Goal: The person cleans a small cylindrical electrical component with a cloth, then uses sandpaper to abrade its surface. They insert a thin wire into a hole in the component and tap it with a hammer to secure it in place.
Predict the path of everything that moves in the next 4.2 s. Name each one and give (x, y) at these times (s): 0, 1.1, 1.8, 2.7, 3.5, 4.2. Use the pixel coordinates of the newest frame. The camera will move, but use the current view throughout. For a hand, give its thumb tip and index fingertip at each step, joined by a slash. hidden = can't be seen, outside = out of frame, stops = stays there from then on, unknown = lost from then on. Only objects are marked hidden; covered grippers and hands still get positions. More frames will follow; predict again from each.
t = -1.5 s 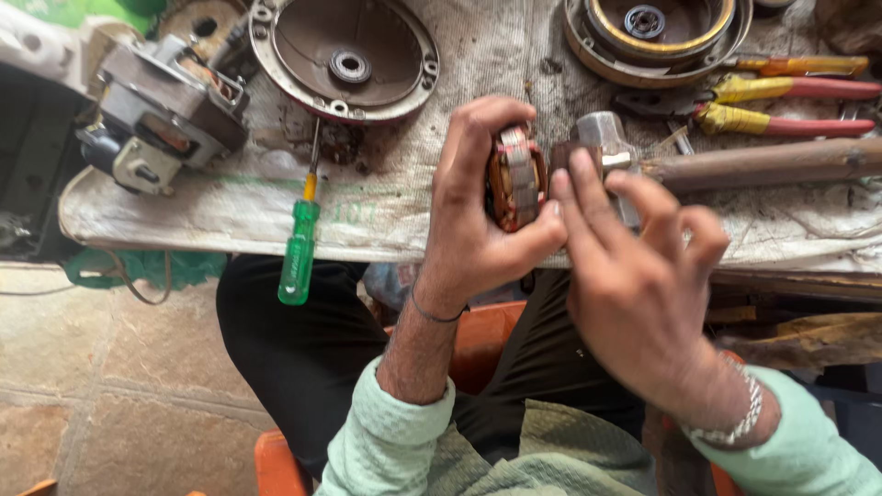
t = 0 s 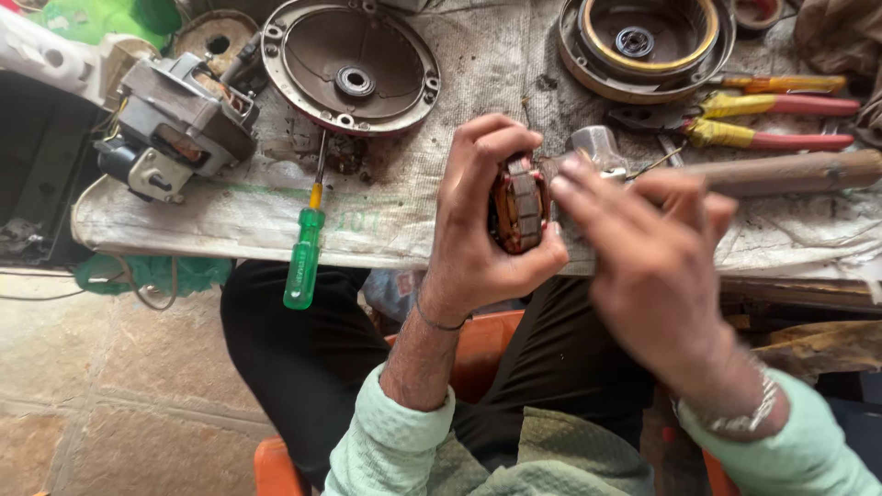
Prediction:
reddish-brown sandpaper piece: (562, 172) (673, 178) (605, 187) (576, 166) (566, 160) (570, 171)
right hand: (586, 220)/(566, 173) (683, 203)/(668, 168) (607, 211)/(614, 196) (587, 216)/(563, 171) (590, 213)/(575, 179) (581, 193)/(563, 165)

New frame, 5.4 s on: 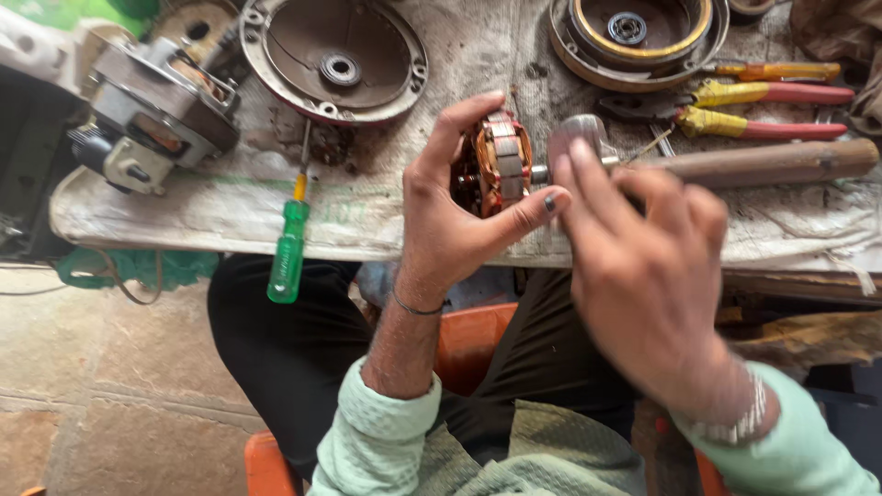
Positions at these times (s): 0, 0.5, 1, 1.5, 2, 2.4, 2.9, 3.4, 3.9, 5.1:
reddish-brown sandpaper piece: (571, 154) (576, 143) (572, 137) (578, 139) (594, 143) (572, 145) (566, 143) (557, 144) (567, 157) (566, 145)
left hand: (559, 194)/(499, 106) (555, 193)/(500, 109) (552, 194)/(501, 112) (552, 191)/(506, 111) (549, 192)/(505, 104) (551, 186)/(508, 110) (552, 189)/(506, 104) (539, 171)/(502, 102) stops
right hand: (571, 202)/(564, 155) (582, 199)/(569, 153) (581, 198)/(569, 143) (589, 203)/(571, 148) (588, 210)/(579, 159) (582, 207)/(574, 161) (576, 211)/(565, 174) (580, 208)/(557, 164) (589, 207)/(570, 161) (585, 212)/(566, 162)

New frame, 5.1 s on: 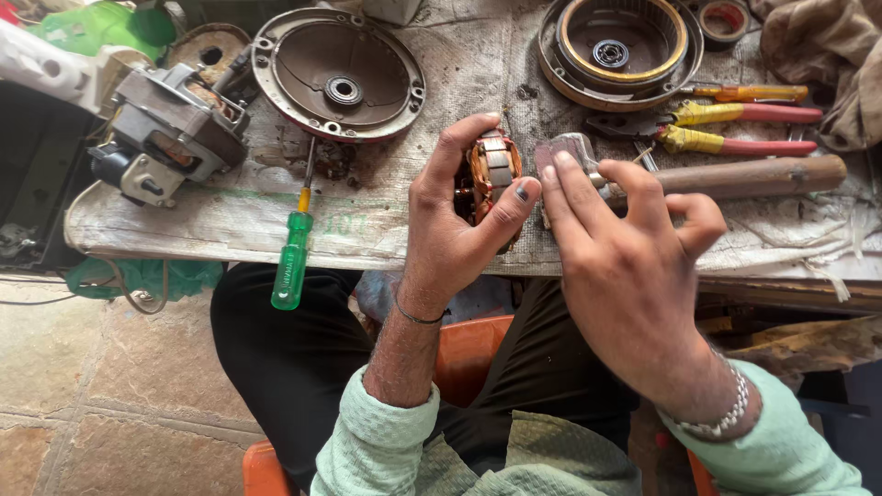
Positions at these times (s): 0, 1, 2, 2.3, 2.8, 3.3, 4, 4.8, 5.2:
copper-wound motor stator with shaft: (495, 174) (502, 175) (499, 179) (501, 186) (502, 191) (495, 185) (500, 188) (504, 183) (497, 180)
reddish-brown sandpaper piece: (557, 161) (560, 162) (552, 161) (575, 162) (575, 173) (566, 181) (590, 190) (593, 182) (575, 180)
left hand: (534, 185)/(498, 129) (541, 190)/(501, 132) (535, 193)/(496, 133) (540, 203)/(503, 139) (540, 211)/(500, 142) (541, 207)/(495, 129) (548, 242)/(487, 112) (551, 226)/(488, 101) (538, 213)/(491, 114)
right hand: (576, 225)/(557, 177) (584, 219)/(564, 172) (576, 206)/(556, 175) (629, 200)/(574, 165) (615, 209)/(581, 174) (594, 231)/(562, 182) (610, 237)/(587, 182) (623, 232)/(603, 172) (604, 229)/(585, 177)

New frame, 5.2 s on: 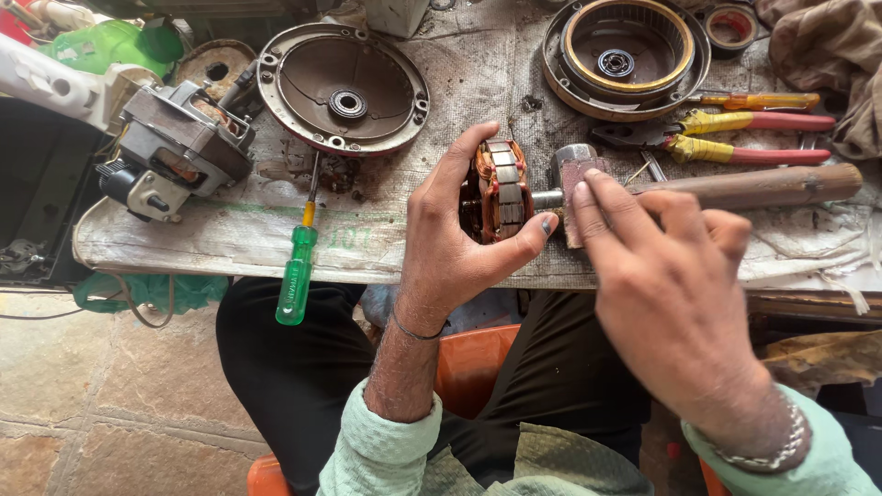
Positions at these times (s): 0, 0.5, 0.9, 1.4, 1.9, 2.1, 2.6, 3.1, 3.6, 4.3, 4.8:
copper-wound motor stator with shaft: (503, 190) (504, 186) (503, 183) (504, 185) (502, 179) (501, 179) (500, 179) (501, 181) (497, 184) (506, 199) (518, 218)
reddish-brown sandpaper piece: (582, 190) (568, 183) (580, 166) (572, 175) (570, 171) (578, 167) (570, 168) (567, 173) (633, 162) (605, 190) (613, 175)
left hand: (544, 224)/(496, 125) (541, 223)/(501, 117) (545, 215)/(500, 115) (546, 215)/(497, 118) (546, 197)/(489, 120) (535, 190)/(492, 115) (536, 191)/(495, 123) (534, 196)/(498, 119) (539, 202)/(495, 122) (564, 258)/(504, 131) (558, 270)/(527, 152)
right hand: (612, 239)/(592, 186) (595, 230)/(587, 185) (587, 228)/(576, 186) (581, 228)/(576, 202) (587, 222)/(580, 187) (592, 218)/(578, 181) (597, 220)/(578, 183) (606, 220)/(578, 178) (667, 201)/(641, 161) (618, 216)/(598, 162) (629, 209)/(592, 167)

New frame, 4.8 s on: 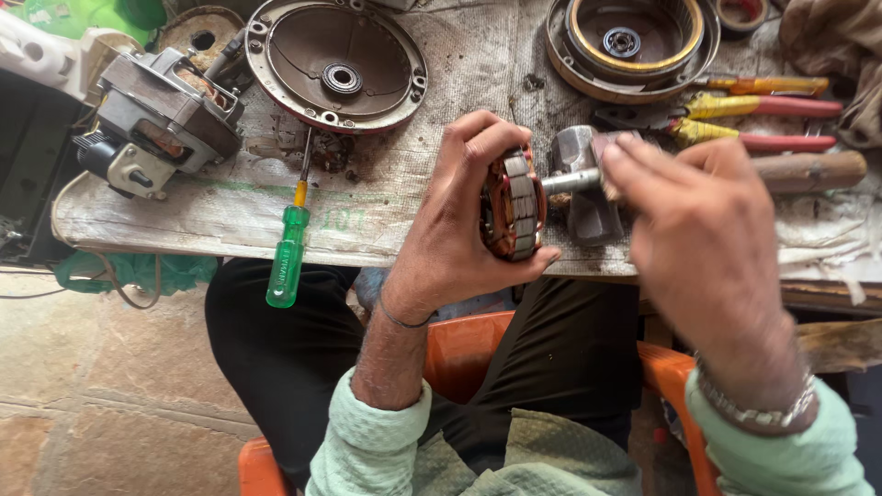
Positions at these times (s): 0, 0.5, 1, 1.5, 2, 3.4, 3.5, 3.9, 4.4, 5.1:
reddish-brown sandpaper piece: (613, 160) (601, 159) (601, 159) (676, 149) (656, 154) (577, 176) (572, 186) (584, 168) (584, 160) (588, 158)
left hand: (554, 256)/(526, 133) (548, 262)/(525, 147) (547, 259)/(530, 142) (559, 287)/(527, 129) (566, 254)/(515, 121) (570, 281)/(511, 126) (569, 282)/(514, 127) (568, 283)/(512, 133) (561, 290)/(508, 129) (561, 288)/(512, 132)
right hand: (628, 195)/(592, 151) (616, 210)/(585, 167) (609, 192)/(589, 166) (723, 147)/(694, 118) (670, 169)/(677, 112) (568, 219)/(573, 159) (569, 215)/(579, 154) (575, 207)/(578, 160) (576, 199)/(573, 161) (588, 201)/(582, 151)

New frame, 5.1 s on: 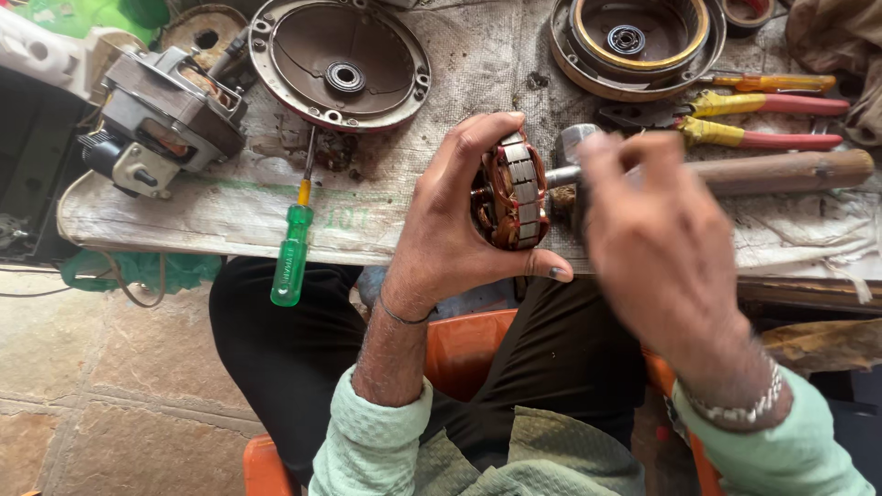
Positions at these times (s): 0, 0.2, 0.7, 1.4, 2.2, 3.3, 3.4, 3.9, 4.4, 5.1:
reddish-brown sandpaper piece: (593, 156) (565, 177) (591, 159) (674, 160) (562, 181) (636, 168) (635, 170) (563, 204) (559, 183) (572, 171)
left hand: (565, 287)/(516, 130) (565, 283)/(514, 124) (570, 262)/(510, 114) (564, 282)/(498, 98) (570, 264)/(506, 114) (562, 289)/(510, 110) (566, 288)/(514, 114) (561, 276)/(521, 108) (543, 243)/(522, 110) (539, 240)/(516, 105)
right hand: (592, 199)/(586, 149) (578, 208)/(583, 153) (590, 204)/(588, 152) (662, 165)/(668, 121) (572, 220)/(579, 159) (653, 178)/(633, 151) (658, 177)/(635, 154) (562, 226)/(558, 167) (585, 224)/(563, 160) (590, 233)/(566, 163)

